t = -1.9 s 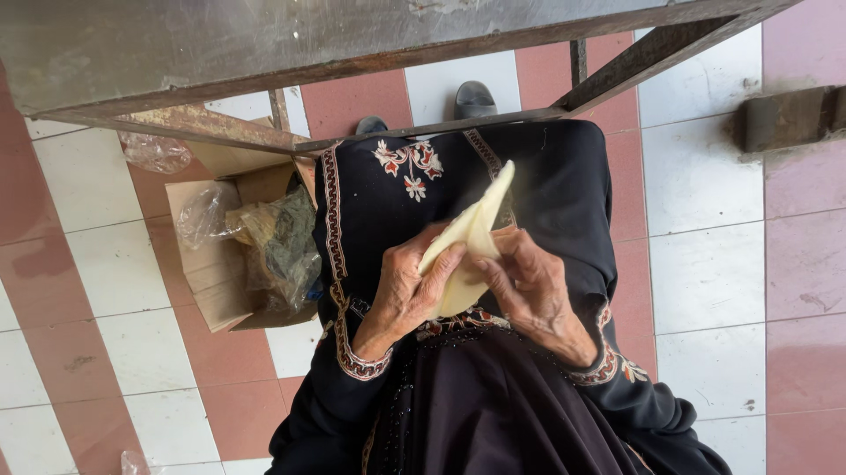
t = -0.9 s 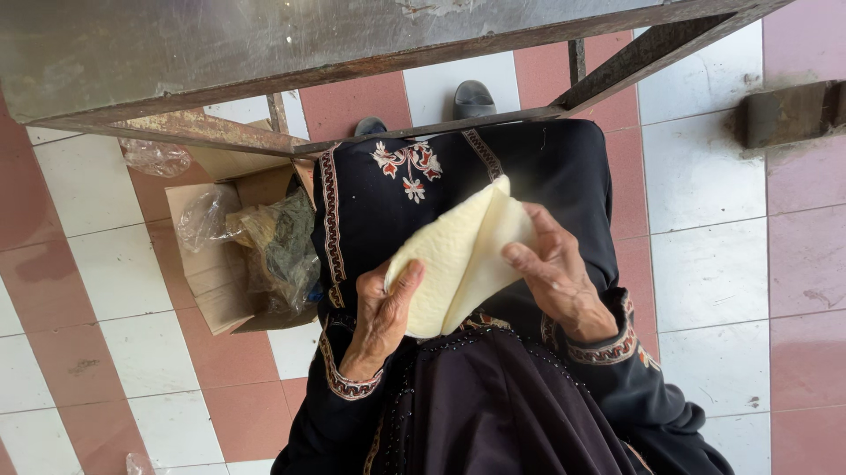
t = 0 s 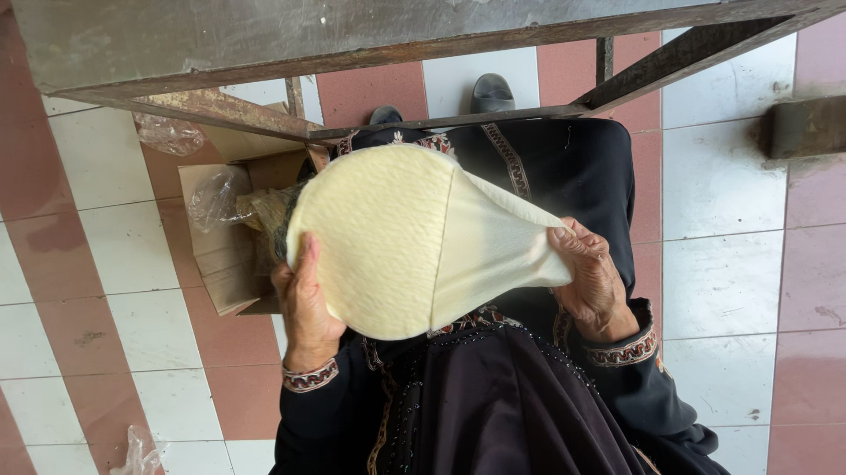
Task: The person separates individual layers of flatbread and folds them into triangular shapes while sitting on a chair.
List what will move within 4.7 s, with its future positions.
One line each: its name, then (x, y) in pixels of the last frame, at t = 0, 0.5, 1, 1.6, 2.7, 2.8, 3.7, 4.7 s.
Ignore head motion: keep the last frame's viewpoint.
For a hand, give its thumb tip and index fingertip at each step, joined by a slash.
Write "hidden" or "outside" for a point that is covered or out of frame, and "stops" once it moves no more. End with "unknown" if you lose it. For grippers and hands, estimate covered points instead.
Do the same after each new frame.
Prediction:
stack of round yellow flatbread layers: (374, 241) (275, 224) (401, 222) (412, 218) (410, 217) (409, 216) (411, 222) (494, 227)
thin round flatbread sheet: (498, 244) (532, 215) (609, 232) (691, 251) (591, 232) (589, 232) outside outside
left hand: (307, 243)/(324, 230) (210, 251)/(222, 218) (347, 211)/(352, 203) (363, 203)/(374, 201) (363, 200)/(368, 201) (362, 199)/(366, 203) (363, 207)/(364, 208) (449, 226)/(458, 200)
right hand: (560, 227)/(550, 229) (614, 213)/(598, 207) (713, 194)/(674, 190) (761, 218)/(733, 203) (663, 236)/(635, 227) (674, 240)/(645, 229) outside (524, 219)/(564, 149)

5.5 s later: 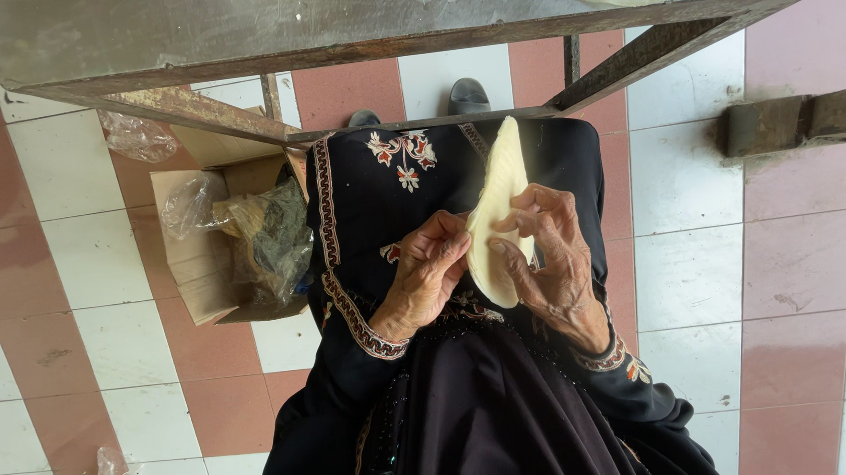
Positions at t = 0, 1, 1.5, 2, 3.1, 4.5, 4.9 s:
stack of round yellow flatbread layers: (500, 214) (508, 216) (492, 221) (509, 216) (482, 245) (376, 210) (345, 201)
thin round flatbread sheet: hidden hidden hidden hidden (510, 254) (524, 223) (655, 242)
left hand: (463, 236)/(466, 240) (489, 249)/(492, 247) (479, 236)/(472, 221) (500, 256)/(483, 244) (468, 244)/(471, 232) (294, 193)/(310, 189) (293, 185)/(300, 168)
right hand: (489, 244)/(501, 219) (517, 244)/(521, 245) (520, 253)/(516, 248) (496, 251)/(516, 211) (511, 253)/(510, 231) (595, 236)/(575, 219) (728, 225)/(696, 214)

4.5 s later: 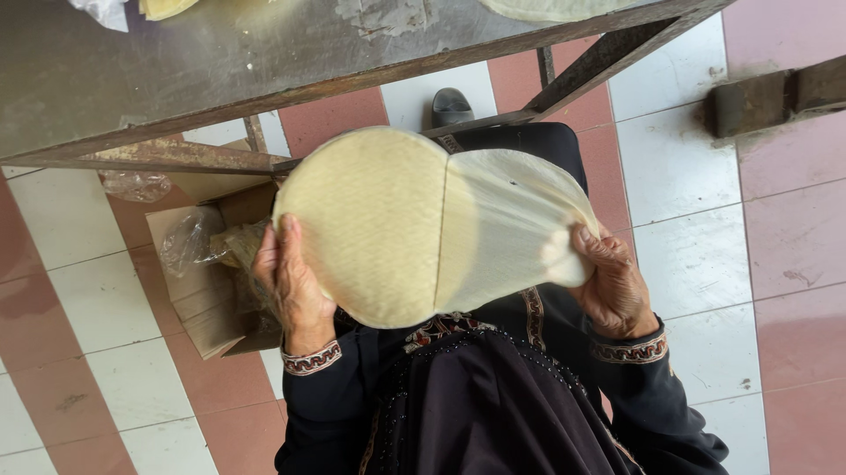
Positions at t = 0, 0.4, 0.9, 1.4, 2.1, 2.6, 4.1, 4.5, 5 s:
stack of round yellow flatbread layers: (366, 227) (336, 221) (386, 221) (390, 223) (392, 222) (391, 221) (449, 220) stops
thin round flatbread sheet: (513, 227) (644, 235) (764, 125) outside outside (582, 22) stops
left hand: (284, 219)/(300, 214) (283, 211)/(290, 193) (345, 201)/(359, 203) (352, 200)/(366, 209) (356, 198)/(371, 204) (354, 197)/(369, 202) (422, 243)/(442, 238) (431, 249)/(447, 242) (451, 253)/(459, 247)
right hand: (585, 233)/(565, 217) (715, 213)/(683, 204) unknown

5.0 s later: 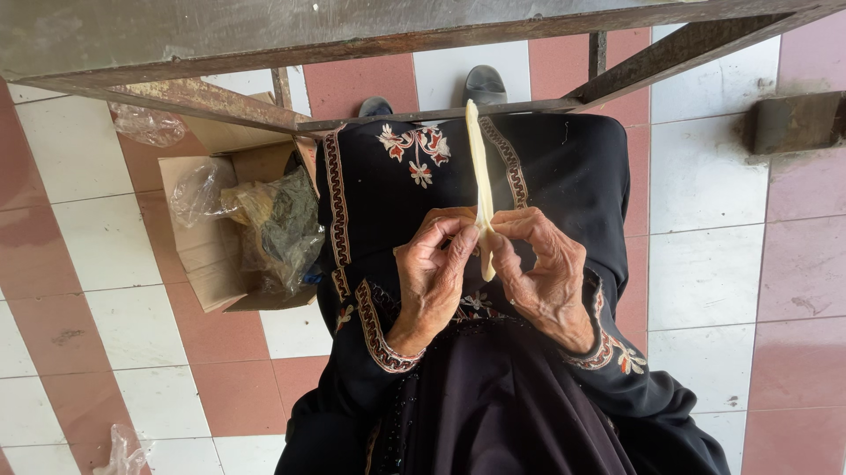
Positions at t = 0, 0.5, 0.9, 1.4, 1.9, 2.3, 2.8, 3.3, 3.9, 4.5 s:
stack of round yellow flatbread layers: (481, 193) (494, 205) (491, 205) (497, 211) (505, 206) (514, 207) (517, 218) (537, 194) (475, 190) (481, 223)
left hand: (473, 233)/(481, 228) (468, 226)/(483, 222) (479, 230)/(486, 226) (470, 227)/(485, 229) (503, 240)/(503, 233) (514, 251)/(503, 238) (516, 245)/(505, 239) (494, 228)/(485, 216) (472, 226)/(461, 221) (473, 225)/(471, 224)
right hand: (486, 234)/(496, 230) (516, 227)/(509, 221) (505, 242)/(502, 234) (525, 235)/(514, 230) (521, 236)/(521, 219) (518, 241)/(527, 240) (538, 240)/(540, 222) (566, 216)/(566, 211) (520, 229)/(553, 200) (537, 218)/(520, 217)

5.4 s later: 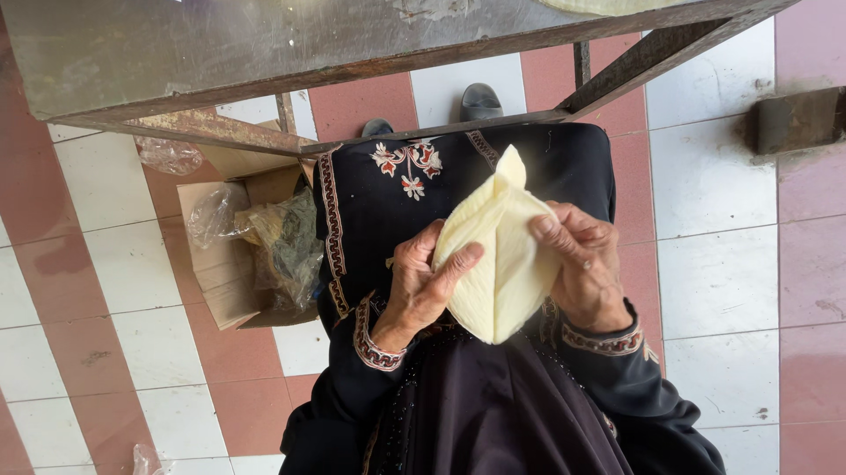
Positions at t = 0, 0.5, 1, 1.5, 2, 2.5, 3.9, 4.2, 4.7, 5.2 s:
stack of round yellow flatbread layers: (476, 251) (460, 217) (459, 225) (484, 231) (556, 245) (541, 257) stops
thin round flatbread sheet: (525, 257) (500, 215) (559, 222) (604, 236) (774, 256) (590, 192) (566, 219) (568, 219) (573, 218) (560, 217)
left hand: (480, 246)/(479, 239) (474, 254)/(466, 231) (437, 241)/(445, 235) (437, 207)/(442, 199) (497, 216)/(494, 216) (517, 240)/(504, 217) (520, 248)/(524, 242) (525, 252)/(529, 245) (528, 253)/(529, 246) (513, 237)/(516, 234)
right hand: (545, 220)/(530, 220) (492, 255)/(487, 244) (593, 219)/(577, 200) (671, 200)/(656, 186) (817, 226)/(808, 227) (580, 247)/(575, 228) (533, 259)/(539, 247) (535, 255)/(538, 251) (542, 253)/(539, 251) (534, 264)/(534, 254)

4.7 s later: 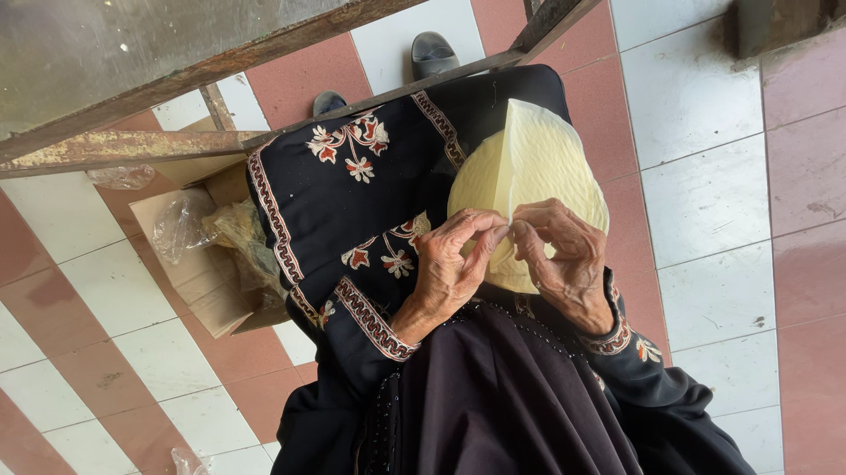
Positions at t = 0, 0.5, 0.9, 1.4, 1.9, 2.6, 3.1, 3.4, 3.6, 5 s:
thin round flatbread sheet: (545, 182) (531, 182) (527, 182) (494, 196) (496, 197) (485, 194) (472, 224) (483, 252) (485, 238) (501, 186)
left hand: (501, 228)/(501, 219) (483, 212)/(488, 206) (478, 213)/(476, 199) (513, 250)/(498, 223) (508, 244)/(499, 226) (493, 234)/(486, 221) (480, 236)/(460, 196) (490, 256)/(466, 189) (497, 241)/(479, 189) (480, 219)/(475, 211)
right hand: (515, 226)/(512, 223) (507, 240)/(508, 227) (506, 240)/(505, 235) (532, 227)/(515, 226) (524, 234)/(519, 220) (507, 248)/(512, 221) (511, 237)/(511, 214) (517, 215)/(511, 196) (532, 190)/(515, 171) (504, 223)/(500, 213)

